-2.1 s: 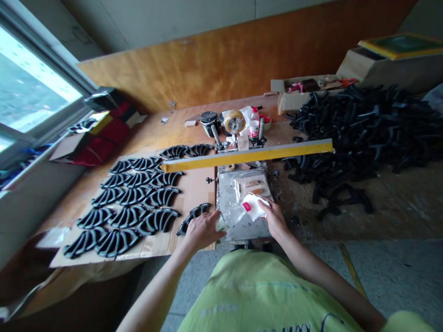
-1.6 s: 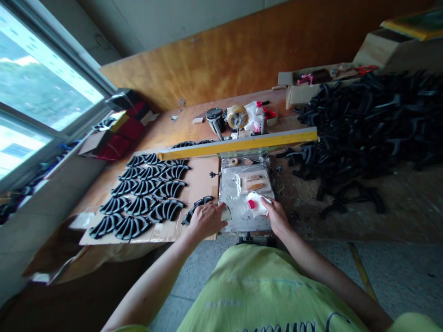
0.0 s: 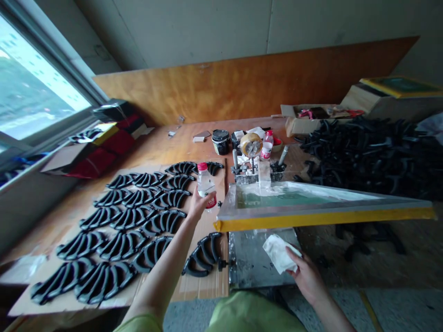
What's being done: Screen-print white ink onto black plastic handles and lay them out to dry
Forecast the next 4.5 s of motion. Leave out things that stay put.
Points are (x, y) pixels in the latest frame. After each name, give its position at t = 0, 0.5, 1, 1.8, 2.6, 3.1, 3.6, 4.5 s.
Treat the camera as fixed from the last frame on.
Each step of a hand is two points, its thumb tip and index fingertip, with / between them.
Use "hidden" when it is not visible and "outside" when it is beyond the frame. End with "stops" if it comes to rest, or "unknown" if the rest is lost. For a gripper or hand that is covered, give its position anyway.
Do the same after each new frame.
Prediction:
clear plastic bottle with red cap: (206, 186) (218, 179) (227, 173) stops
white wiping cloth: (281, 253) (291, 275) (278, 253) (272, 256) (273, 250) (243, 254) (252, 260) (295, 297)
black plastic handle: hidden hidden hidden (199, 257) (203, 258) (236, 270) (240, 265) hidden
right hand: (288, 250)/(285, 244) (296, 262)/(296, 255) (282, 250)/(281, 245) (274, 251)/(274, 246) (274, 247)/(272, 241) (253, 264)/(239, 257) (264, 276)/(247, 269) (296, 289)/(285, 278)

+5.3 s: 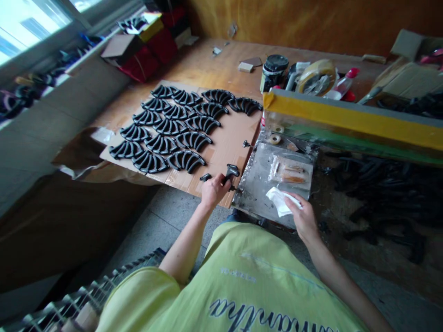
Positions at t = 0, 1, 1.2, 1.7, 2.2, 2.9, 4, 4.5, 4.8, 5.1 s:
white wiping cloth: (282, 201) (253, 189) (260, 202) (316, 207) (291, 197) (262, 188) (281, 211) (366, 231) (332, 226) (318, 225)
black plastic handle: (228, 174) (244, 194) (249, 193) hidden hidden hidden hidden hidden hidden hidden
black plastic handle: (206, 180) (206, 180) (206, 180) (206, 180) (207, 180) (247, 192) (248, 192) hidden hidden hidden
left hand: (228, 182)/(226, 183) (245, 198)/(244, 200) (245, 199)/(244, 199) (295, 194)/(297, 184) (210, 183)/(207, 186) (244, 197)/(243, 194) (246, 197)/(243, 198) (350, 214)/(344, 199) (334, 212)/(328, 209) (317, 210)/(307, 212)
right hand: (284, 198)/(281, 193) (261, 204)/(250, 192) (268, 213)/(256, 203) (327, 205)/(320, 196) (296, 195)/(295, 191) (262, 190)/(256, 182) (284, 212)/(276, 205) (381, 230)/(375, 225) (336, 218)/(331, 211) (323, 216)/(319, 209)

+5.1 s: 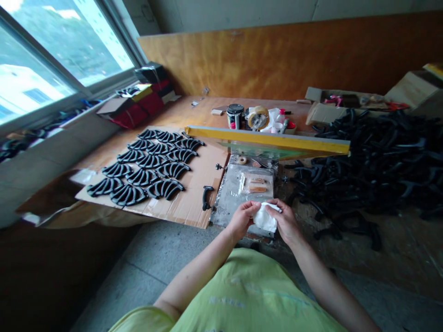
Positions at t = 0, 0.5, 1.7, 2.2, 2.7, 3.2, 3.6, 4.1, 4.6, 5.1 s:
white wiping cloth: (266, 217) (250, 209) (243, 166) (243, 166) (243, 164) (244, 161) stops
left hand: (260, 204)/(259, 209) (246, 199)/(248, 201) (242, 161)/(241, 164) (241, 162)/(241, 164) (244, 161)/(246, 163) (245, 160)/(249, 158) stops
right hand: (266, 207)/(267, 205) (248, 201)/(251, 200) (244, 156)/(247, 159) (243, 158)/(247, 160) (246, 161)/(246, 159) (247, 157)/(248, 157) stops

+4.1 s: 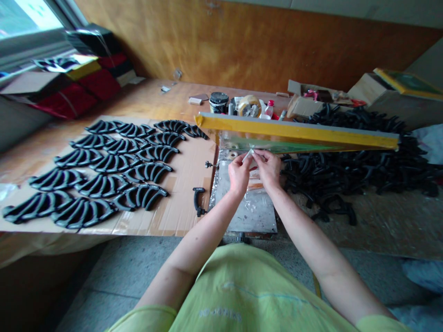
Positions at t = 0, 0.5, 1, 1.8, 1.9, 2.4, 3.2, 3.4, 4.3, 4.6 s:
white wiping cloth: (249, 157) (250, 157) (250, 157) (253, 167) (252, 165) (251, 158) (251, 157) (251, 157) (265, 173) (279, 170)
left hand: (252, 155)/(254, 153) (253, 156)/(254, 154) (252, 155)/(254, 153) (255, 166)/(256, 163) (254, 164)/(255, 162) (253, 156)/(253, 154) (253, 156)/(254, 153) (253, 156)/(254, 154) (257, 172)/(255, 170) (246, 166)/(244, 169)
right hand: (253, 153)/(251, 152) (253, 153)/(251, 153) (253, 152)/(251, 152) (256, 165)/(254, 161) (255, 163)/(254, 160) (252, 155)/(251, 152) (253, 154)/(253, 153) (253, 154)/(252, 153) (266, 169)/(265, 165) (282, 167)/(281, 164)

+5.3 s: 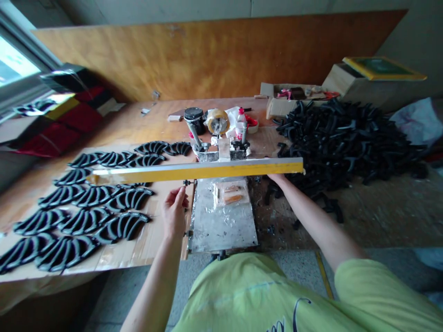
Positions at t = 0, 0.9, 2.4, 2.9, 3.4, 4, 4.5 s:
screen-printing frame with yellow taped edge: (208, 171) (208, 171) (218, 214) (220, 211) (220, 211) (207, 190) (218, 168)
small wooden squeegee: (224, 149) (224, 149) (224, 149) (220, 180) (204, 197) (193, 154) (193, 154)
black plastic handle: hidden (309, 213) hidden hidden hidden hidden (211, 203)
left hand: (186, 189)/(184, 192) (184, 206)/(180, 207) (188, 211)/(188, 201) (192, 212)/(193, 205) (192, 212)/(193, 205) (155, 180)/(172, 178) (207, 206)/(214, 212)
right hand: (261, 164)/(259, 164) (317, 206)/(311, 202) (232, 168)/(230, 152) (227, 180)/(226, 180) (224, 194)/(221, 197) (256, 152)/(256, 149) (219, 210)/(219, 208)

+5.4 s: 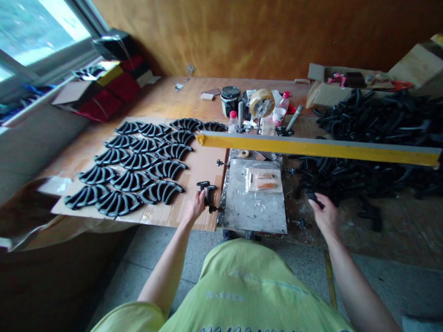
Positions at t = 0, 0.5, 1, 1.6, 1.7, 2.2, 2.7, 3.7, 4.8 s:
screen-printing frame with yellow taped edge: (298, 149) (298, 149) (271, 187) (259, 194) (259, 194) (260, 195) (286, 142) (269, 147) (258, 192)
small wooden squeegee: (273, 130) (273, 130) (273, 130) (258, 180) (261, 184) (262, 165) (270, 126) (270, 126) (266, 154)
black plastic handle: (313, 196) (259, 180) hidden hidden hidden hidden (262, 179) (189, 197) (192, 200)
right hand: (311, 200)/(315, 195) (264, 183)/(258, 179) (304, 164)/(300, 156) (264, 179)/(260, 181) (264, 184)/(260, 187) (258, 172)/(256, 164) (280, 171)/(282, 165) (308, 192)/(312, 187) (267, 158)/(264, 151)

